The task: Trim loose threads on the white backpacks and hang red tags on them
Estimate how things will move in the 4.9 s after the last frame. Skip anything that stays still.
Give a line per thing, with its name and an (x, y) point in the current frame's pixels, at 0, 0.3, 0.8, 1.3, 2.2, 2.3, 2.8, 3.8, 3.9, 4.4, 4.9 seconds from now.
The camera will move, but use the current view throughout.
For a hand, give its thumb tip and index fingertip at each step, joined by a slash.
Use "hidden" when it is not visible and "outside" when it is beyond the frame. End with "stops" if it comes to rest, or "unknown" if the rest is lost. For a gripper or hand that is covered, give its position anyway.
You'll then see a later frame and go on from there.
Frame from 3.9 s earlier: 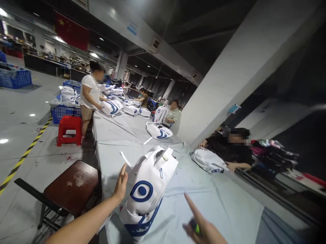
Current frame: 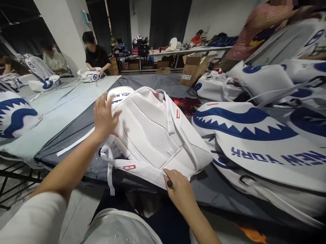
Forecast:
green thread-trimming pen: (170, 183) (147, 204) (168, 199) (133, 172) (128, 179) (127, 178) (126, 173) (120, 162) stops
large white shark backpack: (155, 136) (150, 144) (133, 180) (136, 196) (137, 187) (135, 185) (132, 181) (129, 185) stops
left hand: (121, 114)/(116, 104) (147, 114)/(146, 106) (132, 160)/(120, 156) (119, 152)/(122, 135) (113, 155)/(121, 135) (111, 155)/(119, 134) (113, 155)/(116, 134) (112, 155)/(118, 135) stops
right hand: (167, 176)/(163, 171) (144, 202)/(137, 196) (154, 186)/(153, 184) (136, 170)/(129, 169) (132, 172)/(126, 169) (132, 172)/(126, 169) (129, 171)/(122, 165) (116, 163)/(114, 159) stops

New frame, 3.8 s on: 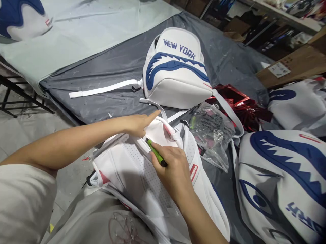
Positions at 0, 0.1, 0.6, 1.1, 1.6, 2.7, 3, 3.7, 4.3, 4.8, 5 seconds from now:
large white shark backpack: (155, 180) (153, 178) (154, 179) (153, 180) (153, 180) (155, 179) (156, 180) (154, 178) (159, 181) (151, 164) (150, 160)
small black and pink packet: (201, 149) (201, 149) (201, 149) (201, 149) (201, 149) (201, 149) (201, 149) (201, 149) (202, 150) (198, 154) (195, 157)
right hand: (151, 150)/(148, 143) (151, 151)/(148, 143) (152, 151)/(148, 145) (154, 153)/(149, 146) (154, 152)/(148, 145) (157, 149)/(154, 140) (156, 148)/(154, 139) (154, 147)/(151, 140) (204, 153)/(203, 154) unknown

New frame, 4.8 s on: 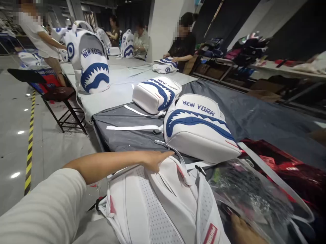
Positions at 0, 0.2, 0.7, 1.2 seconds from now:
large white shark backpack: (158, 203) (157, 199) (158, 239) outside
small black and pink packet: (214, 211) (207, 209) (184, 203) (202, 195)
left hand: (156, 171)/(173, 151) (157, 170)/(172, 149) (188, 204)/(183, 208) (161, 192)/(170, 179)

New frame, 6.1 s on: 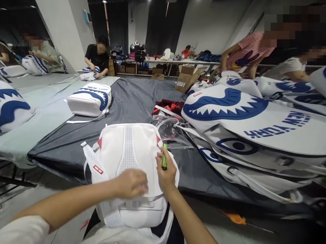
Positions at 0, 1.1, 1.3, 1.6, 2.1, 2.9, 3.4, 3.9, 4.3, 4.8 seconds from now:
green thread-trimming pen: (165, 156) (173, 160) (172, 163) (169, 162) (169, 161) (172, 165) (168, 168) (162, 173) (154, 184) (162, 164)
small white shark backpack: (131, 173) (133, 159) (131, 158) (130, 156) (130, 155) (139, 164) (135, 167) (129, 187) (140, 195) (139, 182)
left hand: (150, 188)/(151, 181) (152, 160)/(151, 152) (152, 160)/(148, 157) (151, 158)/(147, 158) (150, 157)/(147, 158) (153, 161)/(149, 158) (145, 156)/(146, 151) (145, 176)/(140, 167) (137, 152)/(143, 130) (139, 152)/(149, 134)
right hand: (155, 155)/(157, 146) (166, 155)/(166, 153) (162, 157)/(163, 160) (160, 156)/(159, 160) (159, 156)/(158, 160) (159, 159)/(161, 163) unknown

